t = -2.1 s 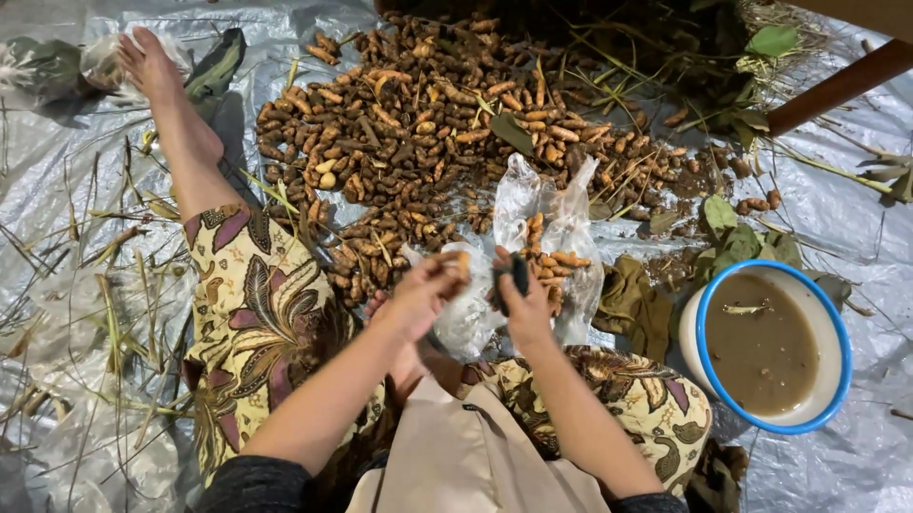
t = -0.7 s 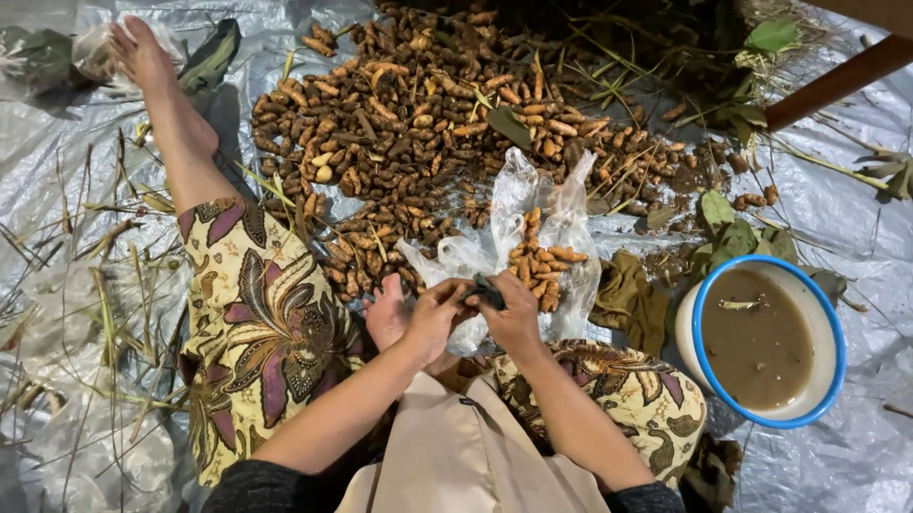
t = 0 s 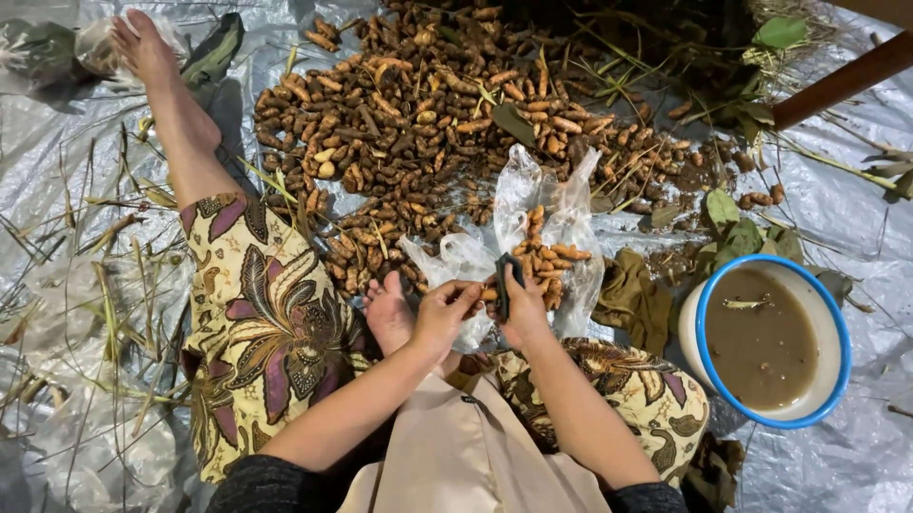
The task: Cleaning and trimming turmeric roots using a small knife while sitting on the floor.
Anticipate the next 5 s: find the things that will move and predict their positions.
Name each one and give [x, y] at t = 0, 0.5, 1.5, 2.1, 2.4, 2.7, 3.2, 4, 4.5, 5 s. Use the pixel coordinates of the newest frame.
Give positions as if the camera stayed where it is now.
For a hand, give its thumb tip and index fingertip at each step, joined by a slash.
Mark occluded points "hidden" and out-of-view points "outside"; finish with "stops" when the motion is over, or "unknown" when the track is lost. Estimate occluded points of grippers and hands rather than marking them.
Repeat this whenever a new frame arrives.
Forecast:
small dark green knife: [506, 279] [504, 277] [568, 262] [494, 281] [509, 274] [502, 280] [504, 274] [591, 256] [535, 257] [527, 268]
turmeric root: hidden hidden hidden [466, 291] [479, 288] [480, 304] [478, 306] hidden hidden hidden
turmeric root: hidden hidden hidden hidden hidden hidden hidden [332, 210] [414, 229] [497, 300]
left hand: [476, 285]/[476, 286] [482, 295]/[479, 291] [387, 236]/[373, 230] [475, 295]/[476, 279] [472, 292]/[478, 283] [481, 295]/[480, 296] [478, 288]/[478, 295] [337, 217]/[317, 212] [414, 236]/[412, 231] [486, 295]/[493, 299]
right hand: [504, 259]/[495, 274] [487, 273]/[491, 280] [566, 247]/[565, 256] [473, 280]/[487, 280] [502, 264]/[498, 273] [490, 271]/[493, 286] [491, 268]/[498, 281] [590, 245]/[589, 255] [525, 263]/[530, 252] [506, 264]/[513, 275]

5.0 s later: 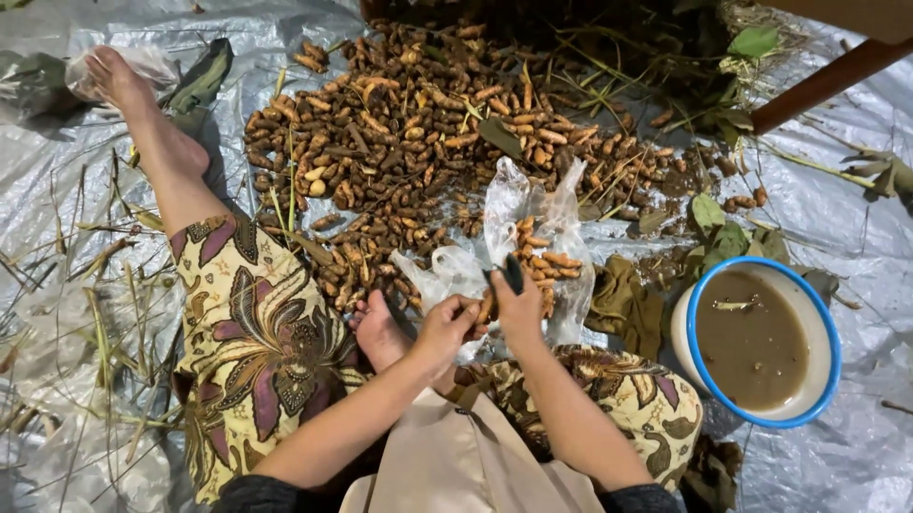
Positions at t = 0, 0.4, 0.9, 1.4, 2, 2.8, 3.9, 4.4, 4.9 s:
small dark green knife: [512, 275] [506, 279] [505, 280] [483, 293] [504, 281] [544, 186] [524, 146] [449, 189] [463, 212]
turmeric root: [484, 308] [478, 305] [472, 296] [459, 303] [478, 305] hidden hidden hidden hidden
handful of turmeric roots: hidden hidden hidden hidden hidden [565, 139] [522, 134] [434, 185] [434, 219]
left hand: [472, 304]/[479, 307] [479, 293]/[477, 295] [467, 290]/[470, 294] [459, 292]/[467, 296] [471, 304]/[471, 307] [462, 291]/[466, 283] [458, 294]/[465, 282] [460, 291]/[463, 283] [447, 281]/[450, 282]
right hand: [491, 272]/[499, 283] [492, 276]/[500, 280] [489, 276]/[495, 282] [461, 292]/[476, 290] [492, 279]/[489, 292] [530, 197]/[552, 179] [532, 162]/[522, 131] [462, 198]/[439, 180] [453, 225]/[452, 194]

